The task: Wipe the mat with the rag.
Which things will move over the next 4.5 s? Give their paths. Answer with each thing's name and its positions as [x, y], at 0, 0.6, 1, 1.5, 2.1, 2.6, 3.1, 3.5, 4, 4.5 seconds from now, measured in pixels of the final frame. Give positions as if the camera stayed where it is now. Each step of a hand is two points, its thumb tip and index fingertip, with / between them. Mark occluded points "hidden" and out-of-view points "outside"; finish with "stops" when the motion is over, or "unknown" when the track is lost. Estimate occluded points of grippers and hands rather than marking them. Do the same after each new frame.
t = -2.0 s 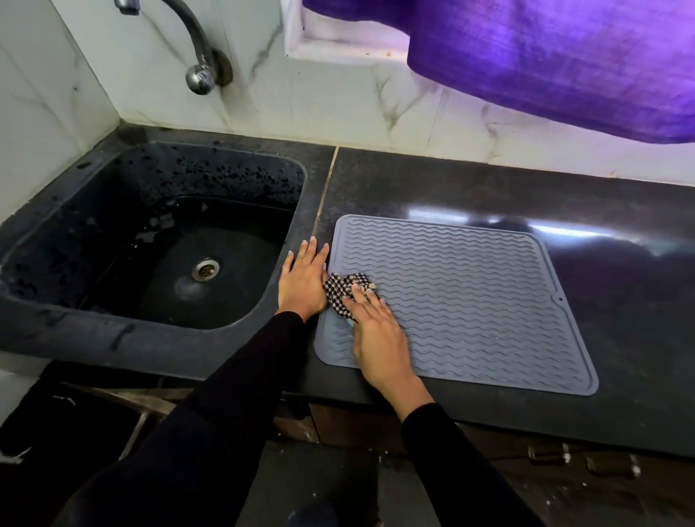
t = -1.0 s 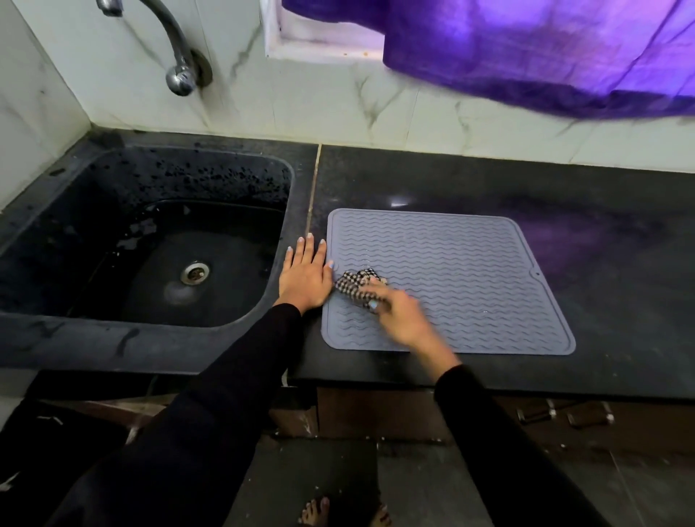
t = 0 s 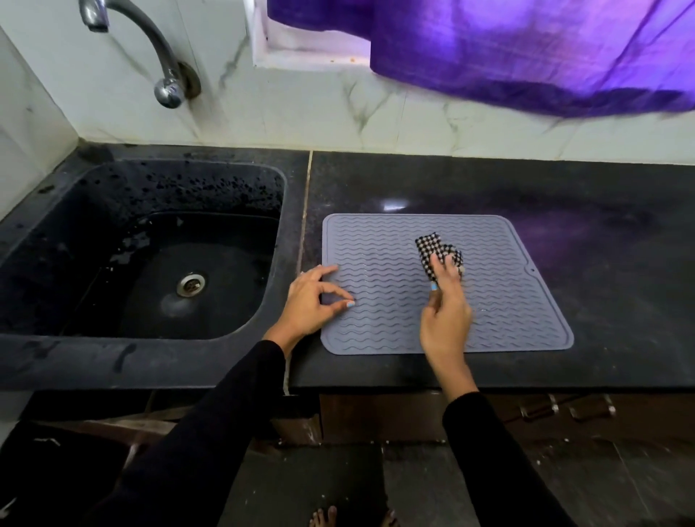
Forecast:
black and white checkered rag: [439, 256] [410, 281] [410, 281] [431, 274] [391, 283] [434, 261] [437, 274] [459, 280] [485, 278] [462, 276]
left hand: [352, 303]/[353, 293] [355, 303]/[352, 303] [338, 287]/[337, 289] [250, 271]/[215, 238] [326, 264]/[314, 244] [329, 265]/[314, 245] [331, 265]/[323, 245] stops
right hand: [434, 297]/[439, 257] [414, 317]/[403, 278] [413, 319]/[404, 280] [434, 290]/[445, 262] [392, 307]/[389, 273] [437, 280]/[446, 254] [448, 274]/[441, 261] [451, 291]/[467, 263] [498, 272]/[485, 268] [452, 288]/[467, 259]

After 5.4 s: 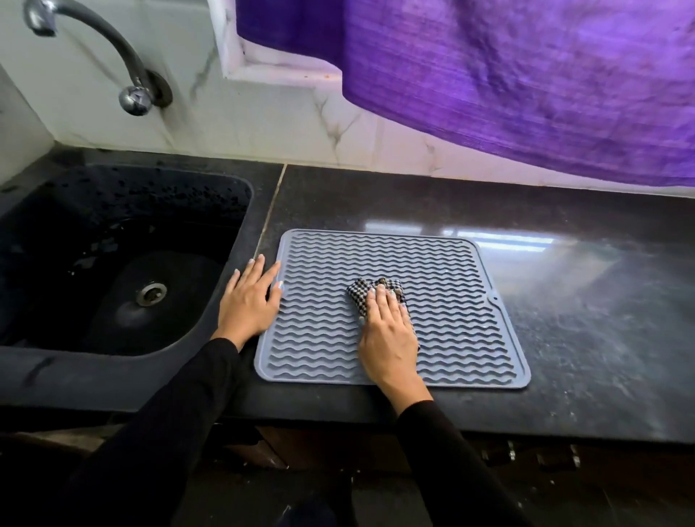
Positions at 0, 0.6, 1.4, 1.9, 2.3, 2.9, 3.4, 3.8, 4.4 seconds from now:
black and white checkered rag: [376, 296] [394, 276] [396, 301] [394, 340] [376, 331] [393, 333] [402, 345] [421, 328] [419, 340]
left hand: [277, 281]/[275, 258] [277, 281]/[275, 258] [277, 282]/[274, 259] [272, 285]/[270, 270] [268, 308]/[263, 284] [267, 314]/[261, 285] stops
right hand: [372, 317]/[379, 283] [396, 295]/[400, 273] [404, 326]/[398, 299] [358, 359]/[365, 338] [390, 344]/[376, 337] [409, 348]/[393, 314] [390, 365]/[386, 350] [439, 337]/[420, 305] [423, 366]/[416, 359]

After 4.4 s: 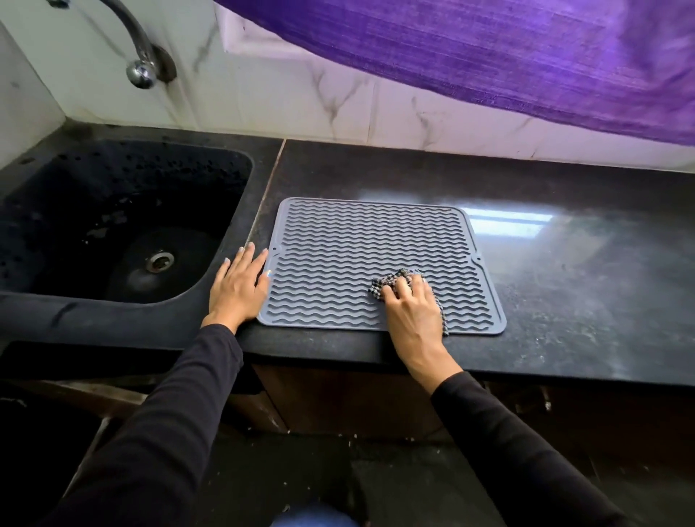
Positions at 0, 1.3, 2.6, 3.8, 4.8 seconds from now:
black and white checkered rag: [404, 291] [320, 232] [307, 234] [345, 201] [355, 183]
left hand: [265, 270]/[261, 245] [283, 244]/[279, 223] [281, 250]/[280, 227] [280, 230]/[281, 210] [280, 230]/[282, 211]
right hand: [407, 312]/[401, 310] [338, 258]/[328, 221] [309, 256]/[311, 226] [356, 199]/[353, 193] [360, 197]/[360, 184]

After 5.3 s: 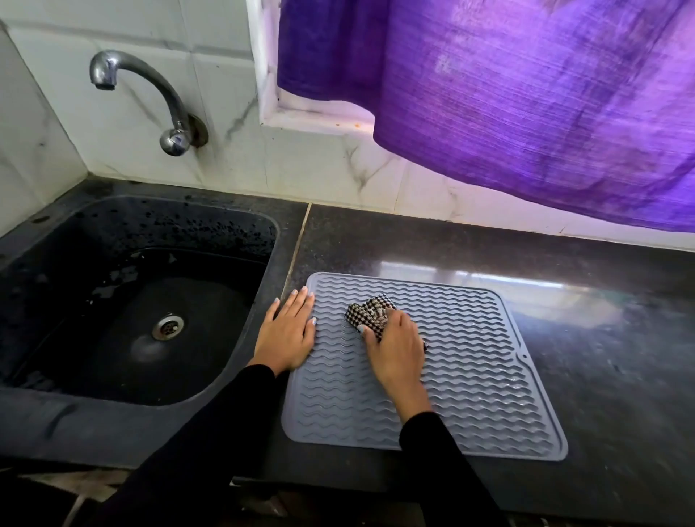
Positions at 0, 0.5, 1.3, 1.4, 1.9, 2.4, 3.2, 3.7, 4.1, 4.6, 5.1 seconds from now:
black and white checkered rag: [372, 316] [383, 318] [469, 285] [469, 291] [380, 303] [481, 316] [489, 327] [518, 309] [508, 341] [499, 326] [484, 335]
right hand: [363, 323]/[387, 314] [391, 312]/[407, 302] [466, 294]/[459, 302] [464, 306]/[472, 299] [379, 313]/[377, 300] [474, 328]/[487, 307] [485, 332]/[480, 321] [528, 320]/[513, 298] [489, 345]/[486, 318] [508, 343]/[497, 314] [485, 342]/[471, 329]

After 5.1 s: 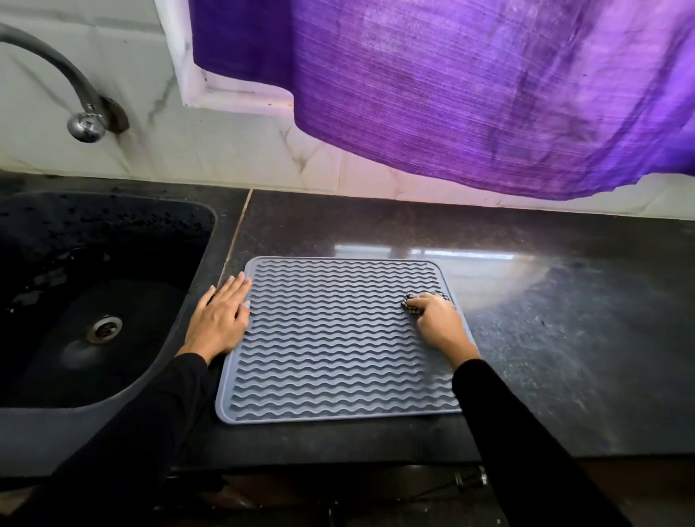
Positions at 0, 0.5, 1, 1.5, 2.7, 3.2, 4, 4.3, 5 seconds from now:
black and white checkered rag: [421, 303] [413, 314] [420, 295] [405, 312] [339, 281] [354, 287] [338, 282] [322, 271] [356, 266]
right hand: [421, 310]/[410, 299] [398, 318]/[394, 305] [430, 299]/[414, 280] [392, 342]/[385, 317] [347, 291]/[334, 278] [339, 287]/[339, 283] [336, 293]/[326, 281] [330, 281]/[315, 262] [359, 267]/[352, 248]

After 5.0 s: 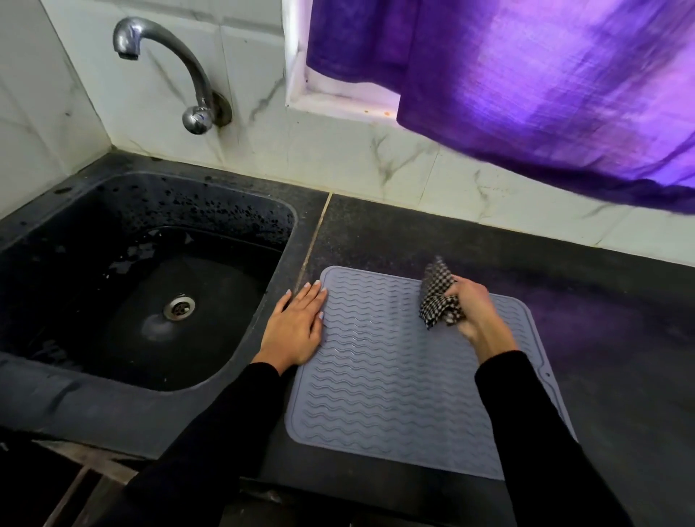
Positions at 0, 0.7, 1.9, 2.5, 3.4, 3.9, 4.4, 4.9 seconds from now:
black and white checkered rag: [439, 296] [415, 298] [381, 306] [405, 293] [410, 306] [372, 347] [441, 331] [411, 354]
left hand: [321, 313]/[325, 285] [322, 312]/[325, 286] [322, 312]/[324, 285] [317, 311]/[319, 289] [310, 330]/[307, 302] [314, 347]/[309, 313] stops
right hand: [444, 299]/[436, 275] [411, 304]/[413, 286] [379, 323]/[394, 299] [407, 289]/[404, 300] [404, 318]/[407, 308] [353, 365]/[380, 326] [435, 351]/[454, 323] [401, 369]/[409, 338]

